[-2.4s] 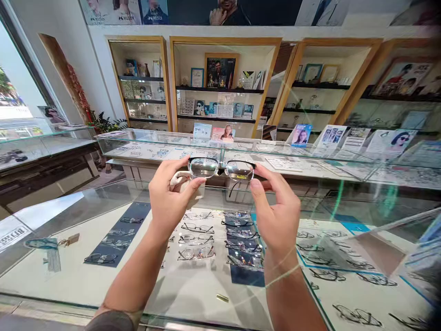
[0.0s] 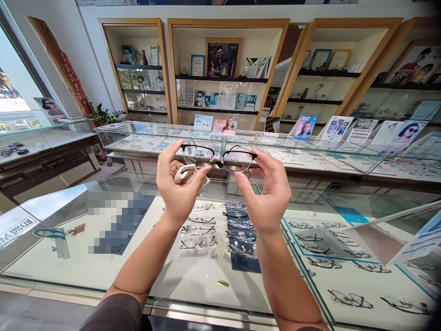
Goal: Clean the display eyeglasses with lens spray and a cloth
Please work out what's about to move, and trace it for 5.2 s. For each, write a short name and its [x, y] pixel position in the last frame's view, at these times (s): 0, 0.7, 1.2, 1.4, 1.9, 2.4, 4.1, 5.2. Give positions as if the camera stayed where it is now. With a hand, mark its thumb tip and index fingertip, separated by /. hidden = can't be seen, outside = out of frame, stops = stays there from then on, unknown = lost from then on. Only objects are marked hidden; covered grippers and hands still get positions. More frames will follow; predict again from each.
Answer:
black half-rim eyeglasses: [218, 158] [221, 160] [227, 165] [229, 164] [228, 165] [231, 167] [200, 185] [200, 188]
white cleaning cloth: [185, 174] [185, 177] [189, 174] [190, 173] [190, 180] [189, 179] hidden [149, 230]
left hand: [211, 166]/[183, 141] [214, 171]/[183, 144] [220, 173]/[193, 146] [221, 173]/[195, 147] [223, 177]/[194, 151] [224, 177]/[194, 151] unknown
right hand: [239, 173]/[254, 150] [261, 166]/[254, 154] [270, 168]/[265, 159] [271, 168]/[267, 160] [278, 170]/[276, 167] [272, 168]/[270, 165] [217, 191]/[213, 193] [204, 192]/[203, 189]

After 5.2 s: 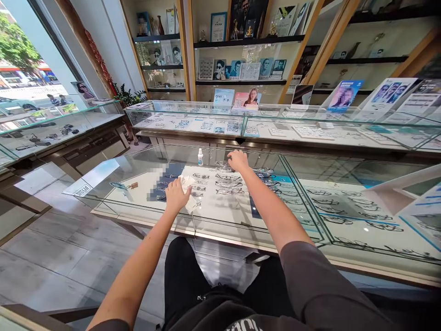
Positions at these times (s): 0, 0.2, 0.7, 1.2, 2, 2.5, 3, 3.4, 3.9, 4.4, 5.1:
white counter drawer: hidden hidden [241, 260] [241, 260] [244, 244] [244, 257] [240, 264] stops
bunch of thin-framed eyeglasses: [229, 187] [229, 187] [229, 187] [229, 187] [229, 187] [229, 187] [229, 187] [229, 187] [229, 187] [225, 188] [222, 230]
left hand: [189, 186]/[180, 178] [189, 185]/[180, 177] [183, 209]/[174, 200] [213, 238]/[209, 240] [212, 235]/[210, 239] [223, 279]/[217, 285] [197, 194]/[190, 182] [183, 185]/[176, 175] stops
right hand: [230, 159]/[228, 158] [240, 161]/[235, 158] [304, 204]/[299, 201] [300, 205]/[305, 199] [300, 205]/[305, 199] [300, 206]/[306, 200] [302, 207]/[307, 200] [303, 207]/[309, 202] [236, 194]/[237, 192] [232, 190]/[233, 192] [231, 235]/[232, 237]

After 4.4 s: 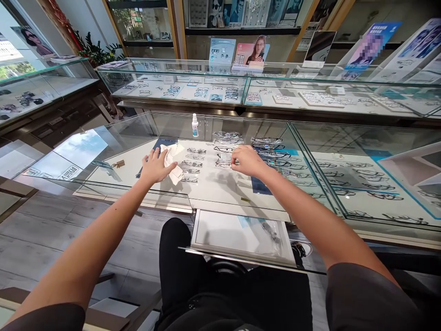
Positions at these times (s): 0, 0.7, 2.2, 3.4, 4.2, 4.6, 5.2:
bunch of thin-framed eyeglasses: [225, 163] [222, 208] [215, 178] stops
right hand: [233, 165]/[234, 168] [231, 211]/[232, 214] [219, 181]/[218, 178] [220, 181]/[219, 185] [197, 234]/[214, 236] [220, 157]/[238, 163] [232, 150]/[231, 141]

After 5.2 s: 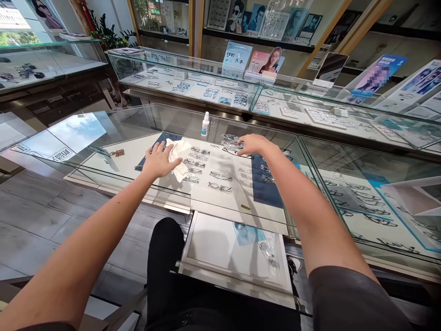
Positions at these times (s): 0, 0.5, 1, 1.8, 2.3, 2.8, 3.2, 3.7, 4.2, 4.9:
bunch of dark-framed eyeglasses: [235, 148] [233, 146] [221, 194] [218, 191] [221, 165] stops
right hand: [238, 155]/[238, 145] [240, 153]/[240, 152] [235, 198]/[232, 195] [226, 194]/[226, 192] [226, 167]/[228, 166] [223, 170]/[224, 167] [224, 172]/[223, 170] [223, 177]/[222, 179] [224, 170]/[223, 170] [225, 167]/[224, 167]

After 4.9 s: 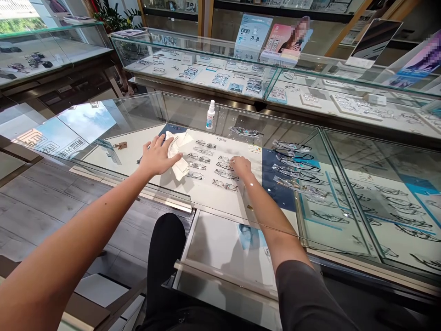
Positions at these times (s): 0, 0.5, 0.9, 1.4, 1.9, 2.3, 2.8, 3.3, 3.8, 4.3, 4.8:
black half-rim eyeglasses: [247, 132] [247, 132] [247, 132] [247, 132] [247, 132] [239, 130] [205, 187] [225, 201] [229, 152] [226, 152] [232, 152]
right hand: [232, 162]/[231, 162] [232, 160]/[231, 160] [222, 163]/[223, 164] [204, 252]/[211, 258] [246, 132]/[250, 142] [247, 131]/[245, 132] [221, 187]/[218, 189] [234, 203]/[233, 201] [238, 156]/[235, 156] [234, 155]/[232, 155] [211, 170]/[213, 171]

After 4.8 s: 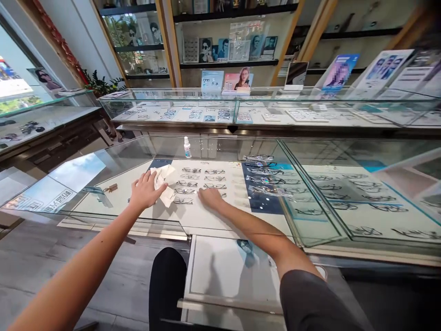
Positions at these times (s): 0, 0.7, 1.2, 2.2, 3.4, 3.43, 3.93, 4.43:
thin metal-framed eyeglasses: [266, 190] [264, 187] [261, 206] [262, 206] [264, 209] stops
dark-framed eyeglasses: [264, 181] [264, 181] [264, 181] [264, 181] [262, 177] [262, 176] [259, 177] [251, 252]
right hand: [200, 193]/[203, 194] [273, 190]/[270, 186] [270, 210]/[269, 212] [270, 207]/[269, 208] [272, 174]/[274, 175] [272, 173]/[274, 174] [271, 177]/[269, 179] [266, 252]/[264, 254]

